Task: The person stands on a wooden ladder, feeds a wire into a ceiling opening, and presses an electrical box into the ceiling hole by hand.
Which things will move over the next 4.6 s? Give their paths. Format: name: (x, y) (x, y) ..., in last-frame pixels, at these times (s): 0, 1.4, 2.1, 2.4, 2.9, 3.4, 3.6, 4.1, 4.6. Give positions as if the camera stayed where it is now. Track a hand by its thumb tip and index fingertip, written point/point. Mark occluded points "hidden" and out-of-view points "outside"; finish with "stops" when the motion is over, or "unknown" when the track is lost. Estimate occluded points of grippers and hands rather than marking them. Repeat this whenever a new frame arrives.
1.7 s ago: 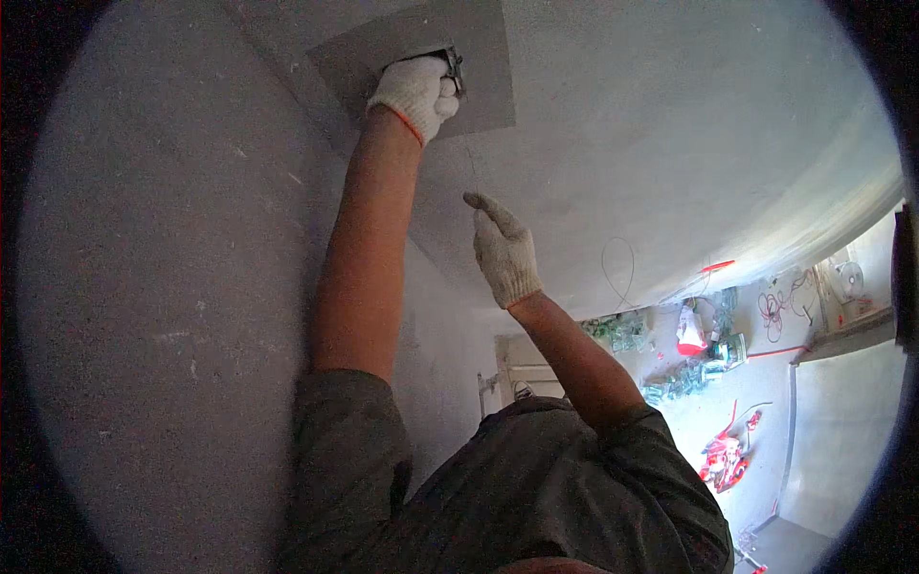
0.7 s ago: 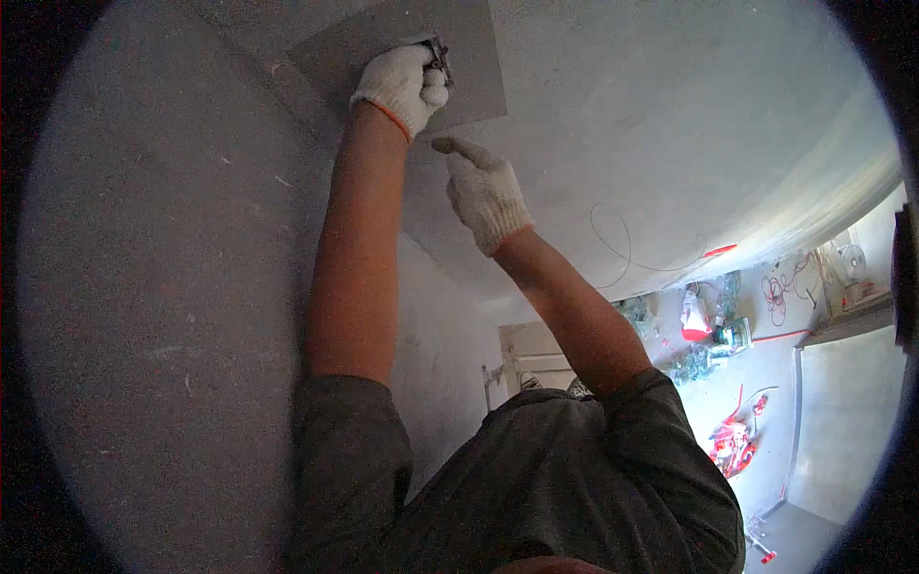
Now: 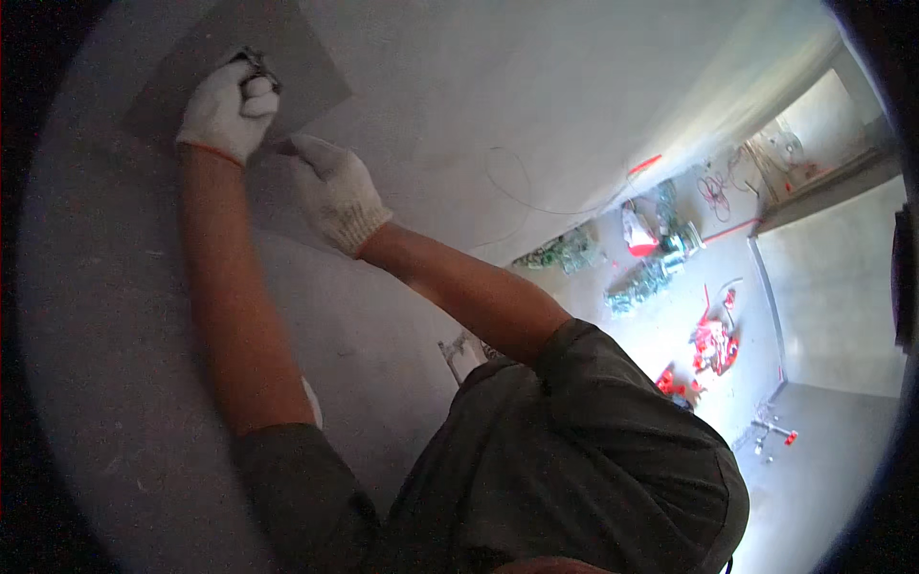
thin steel fish wire: (517, 230) (499, 270) (453, 228) (433, 211) (396, 318) (413, 278) (506, 204) (469, 264) (440, 284)
left hand: (245, 63)/(239, 68) (213, 84)/(205, 88) (226, 90)/(229, 86) (317, 111)/(296, 119) (363, 146)/(380, 150) (389, 117)/(408, 129) (328, 165)/(344, 159) (337, 206)/(337, 187) (334, 200)/(337, 183)
right hand: (304, 161)/(293, 143) (343, 256)/(324, 248) (327, 205)/(313, 189) (482, 236)/(465, 227) (471, 322)/(461, 325) (465, 315)/(462, 315) (462, 221)/(453, 223) (312, 147)/(304, 149) (285, 138)/(289, 145)

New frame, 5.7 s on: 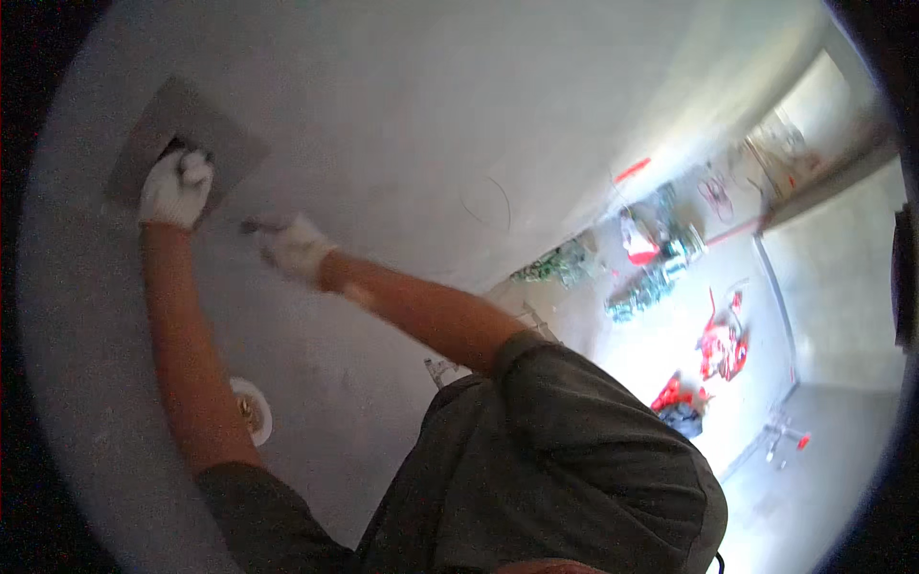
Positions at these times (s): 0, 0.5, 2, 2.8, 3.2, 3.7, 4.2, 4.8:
thin steel fish wire: (508, 215) (490, 251) (425, 247) (434, 242) (437, 259) (406, 224) (401, 202) (358, 226)
left hand: (191, 142)/(188, 146) (181, 141)/(177, 145) (218, 116)/(211, 124) (224, 117)/(229, 113) (215, 112)/(209, 114) (212, 117)/(206, 122) stops
right hand: (266, 234)/(254, 221) (226, 239)/(215, 234) (239, 195)/(235, 194) (244, 178)/(246, 171) (257, 190)/(258, 186) (265, 193)/(264, 185) (272, 200)/(267, 189) (428, 211)/(431, 193)

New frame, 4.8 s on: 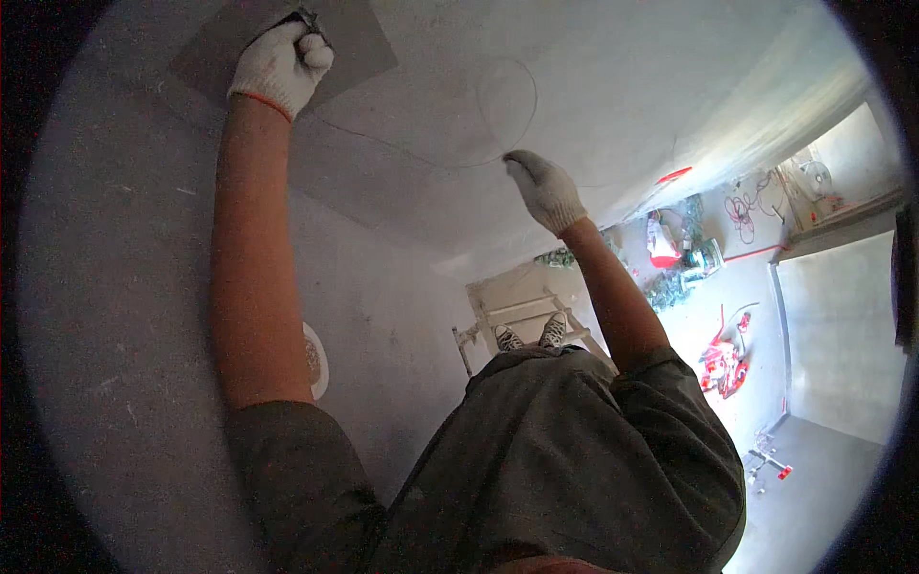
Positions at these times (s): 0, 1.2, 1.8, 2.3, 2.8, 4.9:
thin steel fish wire: (452, 166) hidden hidden (340, 143) (416, 231) (517, 199)
left hand: (302, 24)/(293, 28) (297, 28)/(288, 35) (281, 40)/(286, 44) (326, 20)/(317, 23) (324, 21)/(315, 21) (306, 29)/(306, 37)
right hand: (517, 166)/(519, 151) (742, 253)/(741, 247) (389, 294)/(381, 272) (358, 164)/(345, 161) (352, 112)/(337, 116) (320, 92)/(320, 90)

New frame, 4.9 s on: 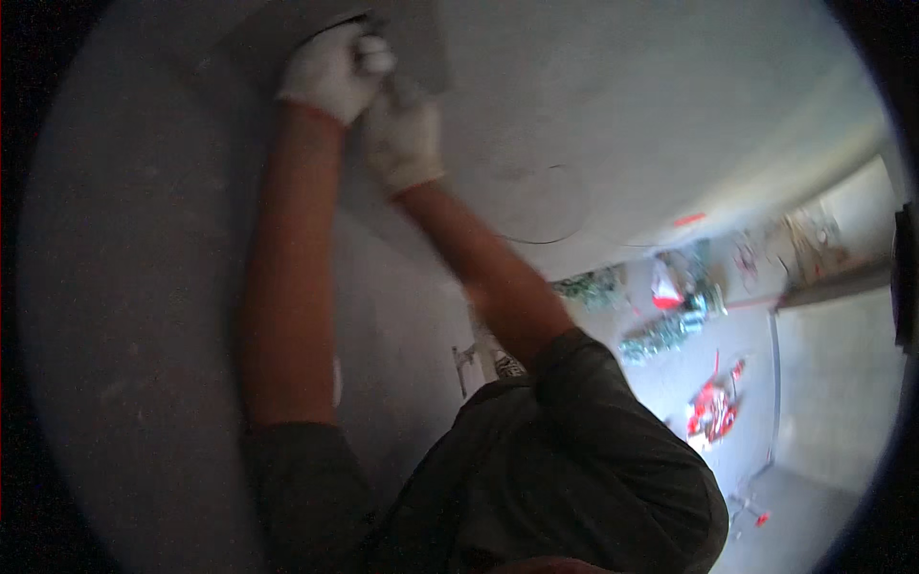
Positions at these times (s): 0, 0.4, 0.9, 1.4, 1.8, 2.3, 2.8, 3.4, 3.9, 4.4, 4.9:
thin steel fish wire: (538, 243) (557, 230) (540, 246) (550, 247) (533, 256) (563, 227) (538, 202) (543, 222) (545, 244) (583, 189) (516, 223)
left hand: (352, 41)/(351, 48) (392, 39)/(401, 45) (363, 52)/(369, 52) (373, 56)/(375, 60) (370, 48)/(364, 49) (376, 39)/(369, 43) (371, 43)/(373, 46) (378, 44)/(390, 48) (359, 56)/(368, 51) (366, 63)/(361, 67) (351, 48)/(342, 51)
right hand: (358, 108)/(357, 105) (422, 137)/(417, 132) (402, 156)/(393, 147) (381, 124)/(376, 115) (373, 143)/(368, 138) (397, 145)/(392, 135) (390, 127)/(390, 116) (393, 137)/(392, 133) (397, 162)/(389, 153) (356, 135)/(350, 127) (364, 173)/(363, 160)

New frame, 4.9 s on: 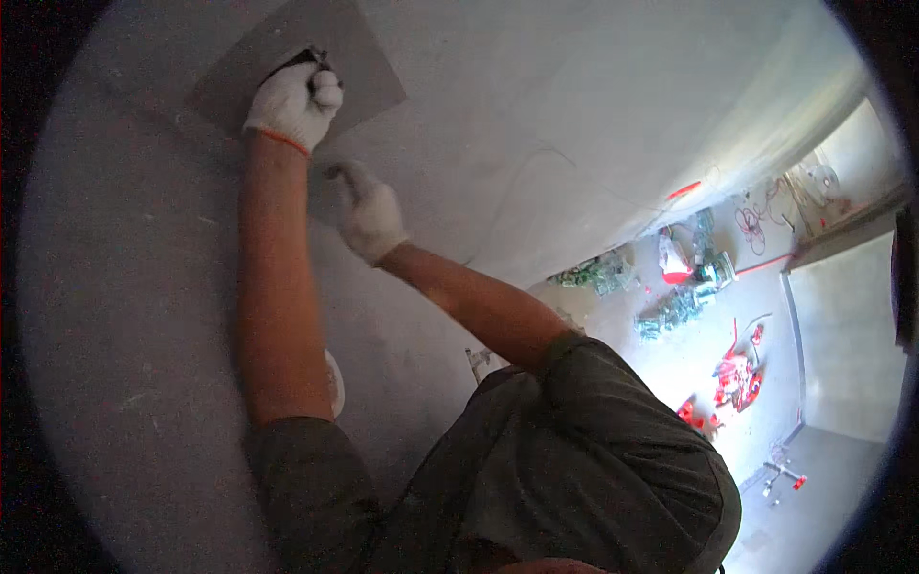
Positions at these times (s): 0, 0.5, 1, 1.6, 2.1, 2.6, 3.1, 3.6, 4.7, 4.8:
thin steel fish wire: (503, 208) (481, 192) (491, 176) (465, 221) (447, 254) (523, 168) (498, 233) (585, 230) (558, 220) (562, 216)
left hand: (314, 63)/(305, 66) (300, 65)/(291, 76) (319, 55)/(310, 54) (342, 89)/(343, 88) (321, 185)/(336, 164) (292, 177)/(301, 161) (322, 181)/(334, 169) (408, 176)/(401, 160) (300, 50)/(300, 45) (305, 47)/(303, 45)
right hand: (344, 180)/(343, 168) (299, 158)/(306, 150) (308, 130)/(307, 121) (510, 222)/(501, 210) (678, 320)/(680, 327) (617, 338)/(612, 339) (554, 328)/(547, 305) (433, 239)/(415, 239) (369, 176)/(352, 160) (373, 171)/(356, 154)

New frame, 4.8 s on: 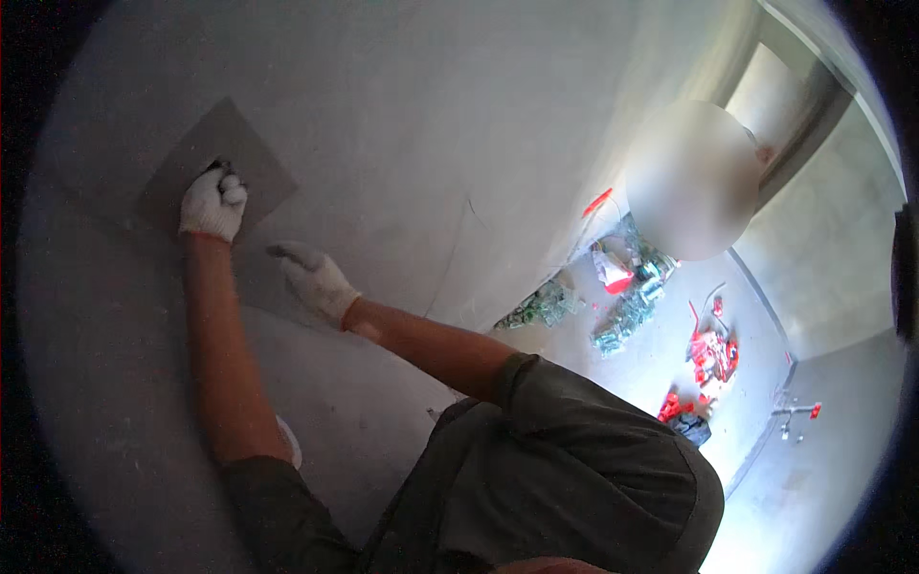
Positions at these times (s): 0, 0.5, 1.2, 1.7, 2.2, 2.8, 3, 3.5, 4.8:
thin steel fish wire: (449, 261) (436, 247) (414, 282) (428, 263) (427, 258) (425, 253) (423, 229) (400, 222) (427, 271)
left hand: (221, 165)/(220, 165) (219, 172)/(216, 175) (239, 173)/(243, 171) (235, 175)/(239, 174) (217, 186)/(220, 190) (220, 187)/(221, 190) (217, 187)/(222, 187) (200, 196)/(195, 197) (237, 180)/(230, 186)
right hand: (288, 260)/(274, 249) (265, 246)/(260, 227) (259, 276)/(252, 269) (257, 242)/(251, 244) (237, 251)/(236, 250) (249, 234)/(249, 230) (259, 231)/(259, 229) (257, 245)/(254, 240) (279, 243)/(278, 238)

